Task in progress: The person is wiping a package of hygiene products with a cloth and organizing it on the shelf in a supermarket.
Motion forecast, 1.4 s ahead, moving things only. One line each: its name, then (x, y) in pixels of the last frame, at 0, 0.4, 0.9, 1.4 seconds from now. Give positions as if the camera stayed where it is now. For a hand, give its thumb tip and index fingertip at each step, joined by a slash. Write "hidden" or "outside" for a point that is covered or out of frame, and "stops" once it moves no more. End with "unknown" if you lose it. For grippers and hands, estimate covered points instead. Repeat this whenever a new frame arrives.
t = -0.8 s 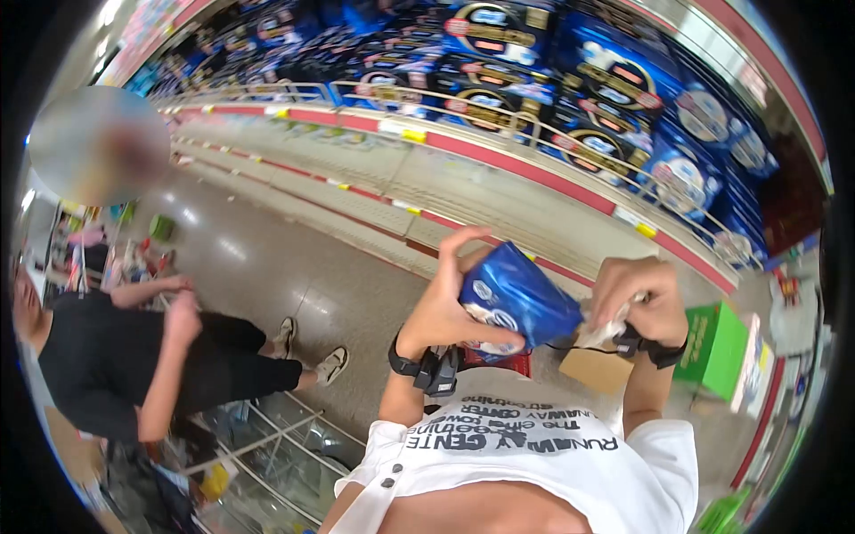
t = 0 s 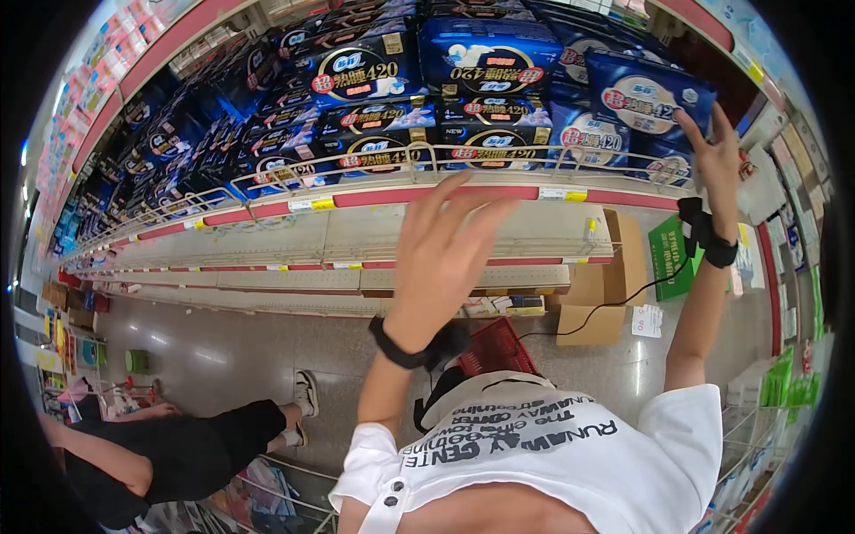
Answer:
blue sanitary pad package: (648, 100) (670, 111) (683, 115) (629, 121)
small white cloth: (670, 219) (695, 188) (709, 193) hidden
left hand: (491, 222)/(504, 194) (581, 123)/(593, 99) (573, 120)/(595, 90) (575, 106)/(589, 82)
right hand: (681, 110)/(690, 100) (699, 128)/(699, 115) (714, 130)/(716, 119) (657, 127)/(655, 107)

